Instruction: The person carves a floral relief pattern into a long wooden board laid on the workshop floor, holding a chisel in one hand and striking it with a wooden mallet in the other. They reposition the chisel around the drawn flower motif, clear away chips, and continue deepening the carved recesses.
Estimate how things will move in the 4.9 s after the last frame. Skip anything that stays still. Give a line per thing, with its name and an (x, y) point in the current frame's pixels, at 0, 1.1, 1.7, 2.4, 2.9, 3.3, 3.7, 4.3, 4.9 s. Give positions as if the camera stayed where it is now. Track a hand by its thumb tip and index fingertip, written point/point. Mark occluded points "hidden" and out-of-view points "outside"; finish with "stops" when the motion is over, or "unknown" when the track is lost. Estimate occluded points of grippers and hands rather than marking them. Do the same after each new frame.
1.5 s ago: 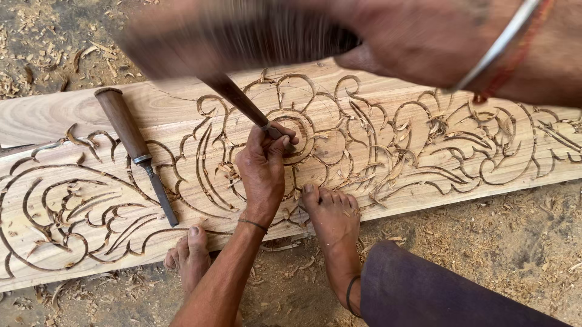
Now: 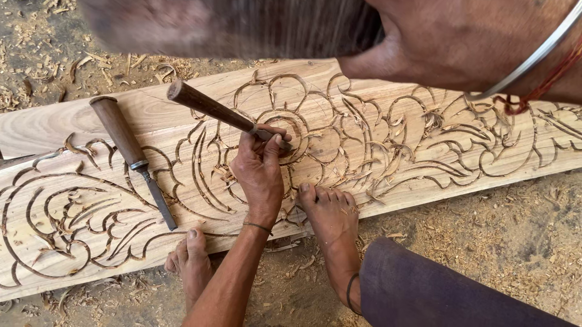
long chisel with dark wooden handle: (229, 116) (248, 121) (229, 117) (230, 121) (240, 120) (249, 122) (215, 116) (225, 123) (235, 122)
wooden block mallet: (250, 25) (252, 67) (255, 36) (187, 64) (197, 30) (234, 64) (259, 34) (254, 48) (159, 48)
left hand: (278, 135)/(275, 129) (284, 139)/(283, 134) (278, 132)/(277, 126) (278, 135)/(275, 128) (284, 134)/(284, 128) (289, 137)/(290, 134) (270, 127)/(272, 126) (275, 129)/(277, 124) (280, 130)/(282, 125)

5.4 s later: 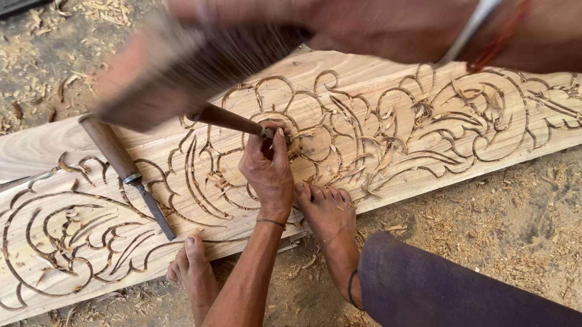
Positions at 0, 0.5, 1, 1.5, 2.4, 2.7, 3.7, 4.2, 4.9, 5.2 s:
long chisel with dark wooden handle: (236, 123) (240, 149) (221, 95) (212, 111) (222, 111) (225, 111) (217, 111) (237, 126) (158, 93) (145, 83)
wooden block mallet: (205, 65) (242, 86) (354, 66) (378, 95) (169, 39) (169, 37) (220, 37) (228, 78) (345, 42) (389, 105)
left hand: (279, 131)/(280, 127) (282, 136)/(287, 132) (258, 120)/(262, 118) (265, 122)/(265, 120) (275, 126)/(276, 123) (275, 126)/(276, 124) (267, 125)/(270, 121) (277, 132)/(278, 128) (228, 116)/(228, 111) (221, 101)/(225, 98)
right hand: (312, 205)/(303, 183) (304, 199)/(306, 186) (302, 195)/(307, 188) (304, 198)/(310, 192) (307, 200)/(307, 186) (312, 202)/(308, 186) (304, 197)/(310, 192) (305, 199)/(308, 188) (307, 196)/(312, 189) (312, 200)/(316, 193)

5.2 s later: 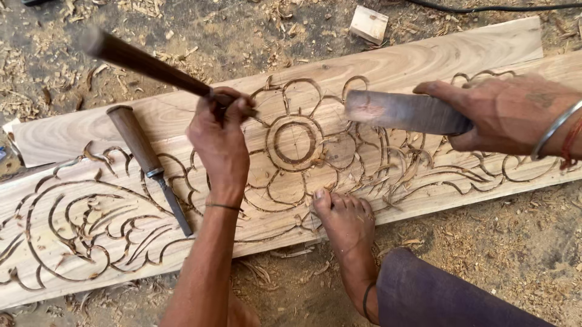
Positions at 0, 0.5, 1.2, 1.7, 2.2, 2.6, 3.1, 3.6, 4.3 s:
long chisel with dark wooden handle: (173, 77) (200, 63) (251, 91) (248, 181) (222, 91) (298, 56) (322, 40) (378, 186) (371, 25)
wooden block mallet: (414, 113) (413, 141) (414, 142) (415, 141) (416, 140) (419, 141) (424, 138) (417, 135) (417, 135)
left hand: (247, 100)/(251, 97) (254, 95)/(257, 91) (283, 116)/(291, 117) (286, 183)/(292, 183) (266, 128)/(271, 129) (295, 90)/(302, 89) (305, 80)/(309, 91) (362, 189)/(359, 175) (390, 40)/(376, 55)
right hand: (326, 204)/(330, 197) (412, 171)/(419, 124) (418, 180)/(422, 128) (419, 179)/(428, 129) (418, 180)/(428, 129) (421, 181)/(434, 127) (432, 162)/(451, 130) (398, 189)/(393, 175) outside

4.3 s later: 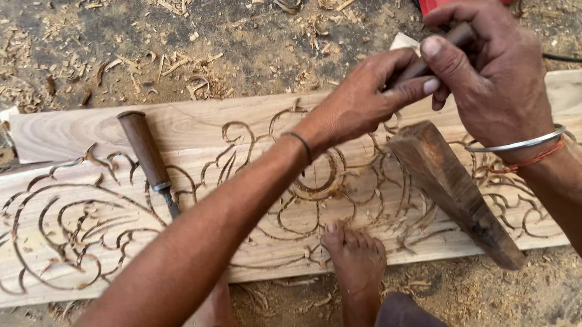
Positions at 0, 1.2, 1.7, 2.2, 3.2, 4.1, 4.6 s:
long chisel with dark wooden handle: (420, 65) (451, 97) (439, 90) (419, 80) (447, 99) (411, 72) (404, 62)
left hand: (439, 85)/(415, 93) (462, 113)/(441, 128) (447, 105)/(422, 122) (428, 96)/(408, 113) (450, 116)/(429, 131) (419, 89)/(399, 108) (417, 75)/(401, 96)
right hand: (428, 43)/(429, 25) (339, 257)/(351, 273) (337, 259)/(350, 269) (333, 254)/(348, 256) (337, 263)/(350, 269) (330, 251)/(345, 255) (332, 255)/(347, 254)

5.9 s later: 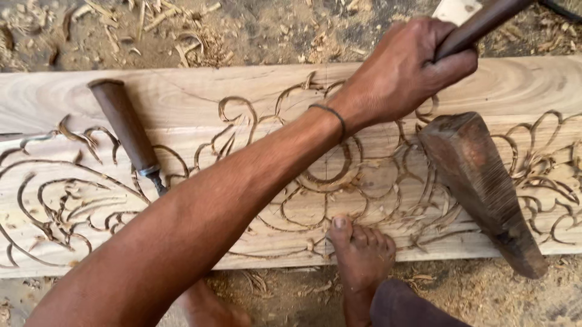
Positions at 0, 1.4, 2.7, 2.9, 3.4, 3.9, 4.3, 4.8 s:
long chisel with dark wooden handle: (459, 39) (479, 63) (444, 26) (439, 25) (427, 21) (449, 18) (440, 25) (440, 3)
left hand: (473, 62)/(439, 79) (480, 84)/(456, 97) (461, 43)/(438, 61) (454, 43)/(437, 60) (443, 36)/(423, 57) (460, 40)/(442, 58) (448, 50)/(434, 68) (480, 12)/(450, 47)
right hand: (337, 232)/(346, 227) (342, 235)/(355, 234) (344, 232)/(355, 229) (344, 231)/(355, 228) (342, 229)/(351, 225) (347, 229)/(358, 233) (347, 226)/(358, 231) (476, 134)/(506, 108)

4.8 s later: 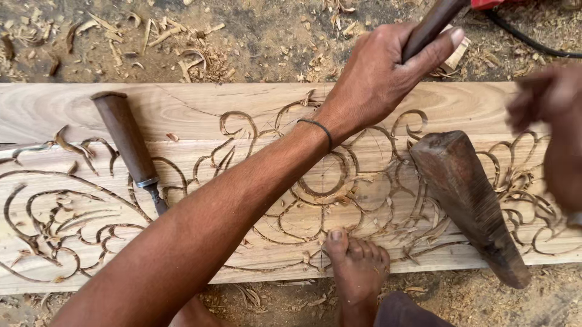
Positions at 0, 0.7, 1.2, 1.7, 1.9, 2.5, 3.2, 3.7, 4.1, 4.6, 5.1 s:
long chisel with dark wooden handle: (426, 33) (470, 70) (467, 67) (445, 60) (445, 52) (429, 51) (407, 49) (390, 47) (415, 42) (405, 40) (375, 45)
wooden block mallet: (467, 202) (545, 187) (557, 141) (554, 131) (554, 126) (531, 32) (524, 34) (518, 31) (548, 103) (523, 22) (513, 16)
left hand: (461, 42)/(435, 71) (475, 84)/(451, 99) (467, 85)/(444, 101) (456, 75)/(437, 91) (457, 67)/(436, 85) (445, 66)/(425, 81) (422, 65)/(401, 79) (402, 63)/(385, 84) (426, 58)/(413, 77) (419, 57)/(403, 71) (388, 52)/(381, 73)
right hand: (460, 150)/(486, 127) (444, 200)/(463, 189) (333, 242)/(346, 248) (332, 243)/(344, 240) (332, 243)/(345, 241) (335, 241)/(342, 238) (335, 240)/(342, 238) (334, 241)/(339, 237) (337, 241)/(343, 242) (338, 242)/(344, 238) (337, 243)/(348, 244)

